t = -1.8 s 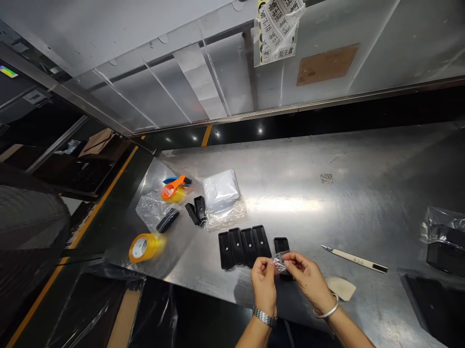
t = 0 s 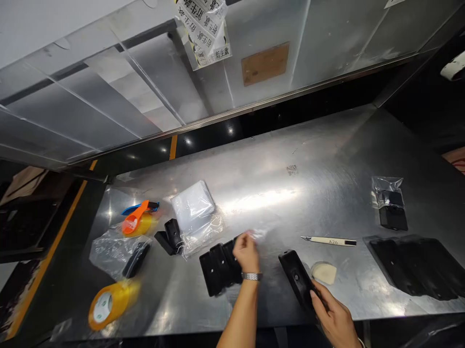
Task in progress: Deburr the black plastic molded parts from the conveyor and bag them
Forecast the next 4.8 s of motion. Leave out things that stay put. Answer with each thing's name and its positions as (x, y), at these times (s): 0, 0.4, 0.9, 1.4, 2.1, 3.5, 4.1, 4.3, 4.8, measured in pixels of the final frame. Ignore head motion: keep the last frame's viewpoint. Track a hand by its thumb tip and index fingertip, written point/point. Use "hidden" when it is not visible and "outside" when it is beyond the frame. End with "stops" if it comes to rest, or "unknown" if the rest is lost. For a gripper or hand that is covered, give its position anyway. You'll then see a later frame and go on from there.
clear plastic bag: (256, 237) (268, 231) (271, 236) (266, 238) (269, 239) (265, 234) (277, 240) (280, 243) (297, 288)
black plastic molded shell: (298, 280) (300, 278) (296, 268) (294, 266) (291, 266) (290, 269) (290, 276) (289, 281) (300, 331)
left hand: (252, 233)/(255, 233) (279, 240)/(277, 243) (281, 246)/(279, 248) (280, 246)/(278, 249) (275, 244)/(274, 246) (275, 248)/(280, 256) (276, 251)/(283, 259) (277, 255)/(283, 264) (291, 294)/(293, 309)
right hand: (313, 293)/(308, 281) (315, 292)/(310, 280) (309, 279)/(304, 270) (301, 280)/(302, 268) (297, 277)/(297, 267) (297, 283)/(295, 273) (294, 293)/(294, 279) (306, 292)/(300, 277) (308, 291)/(301, 288)

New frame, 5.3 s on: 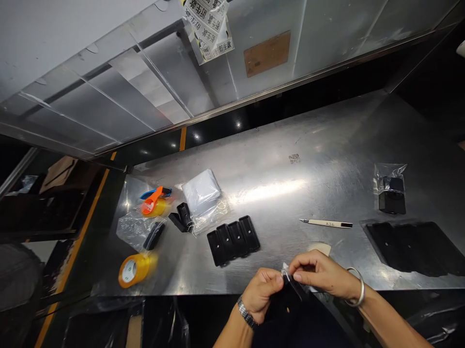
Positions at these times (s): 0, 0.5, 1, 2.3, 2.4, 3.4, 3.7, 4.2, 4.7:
clear plastic bag: (287, 271) (286, 267) (287, 280) (271, 288) (268, 291) (265, 336) (254, 319) (249, 307) (248, 305)
black plastic molded shell: (288, 304) (283, 298) (285, 310) (274, 316) (271, 317) (266, 339) (255, 320) (250, 309) (248, 305)
left hand: (284, 278)/(288, 293) (275, 268)/(280, 286) (277, 283)/(283, 293) (270, 335)/(268, 328) (262, 328)/(263, 316) (242, 331)/(252, 308) (235, 289)/(251, 290) (243, 281)/(244, 287) (223, 287)/(239, 293)
right hand: (291, 274)/(290, 278) (298, 272)/(300, 284) (306, 294)/(298, 289) (275, 325)/(275, 328) (272, 333)/(271, 336) (263, 341)/(256, 339) (255, 315)/(268, 338) (266, 322)/(274, 339) (257, 314)/(255, 292)

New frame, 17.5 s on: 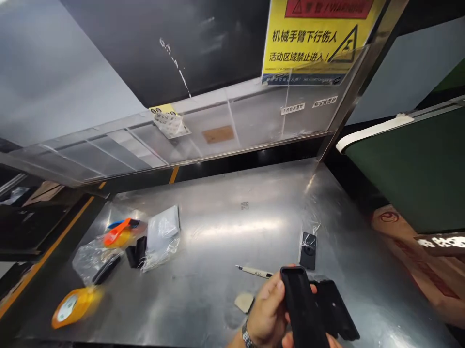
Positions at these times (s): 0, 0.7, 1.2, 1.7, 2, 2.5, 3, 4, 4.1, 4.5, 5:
black plastic molded shell: (302, 309) (225, 335) (198, 344) outside (201, 347) outside (195, 343) outside outside outside outside
left hand: (282, 279)/(297, 271) (209, 294)/(228, 291) (187, 324)/(209, 295) (181, 327)/(204, 295) (186, 334)/(200, 301) outside/(187, 315) (177, 327)/(185, 305) (202, 325)/outside (200, 327)/outside (198, 341)/(221, 338) outside

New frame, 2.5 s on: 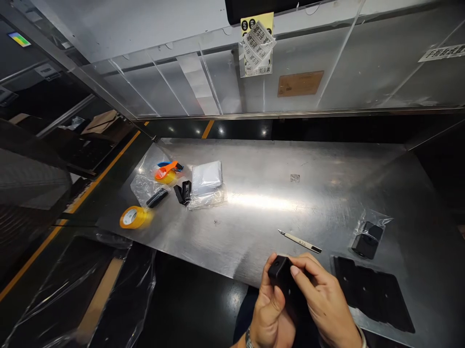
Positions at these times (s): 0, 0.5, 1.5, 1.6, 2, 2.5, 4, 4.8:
black plastic molded shell: (290, 292) (282, 284) (300, 321) (300, 322) (308, 325) (308, 336) (302, 320) (296, 312)
left hand: (276, 286)/(273, 258) (263, 264)/(264, 249) (285, 271)/(328, 312) (286, 273)/(325, 308) (294, 285)/(311, 290) (303, 295)/(320, 319) (297, 287)/(303, 295) outside/(286, 272)
right hand: (290, 266)/(282, 261) (299, 287)/(289, 276) (314, 283)/(296, 268) (314, 285)/(297, 276) (313, 298)/(296, 272) (313, 291)/(298, 294) (305, 281)/(289, 274) (297, 271)/(285, 273)

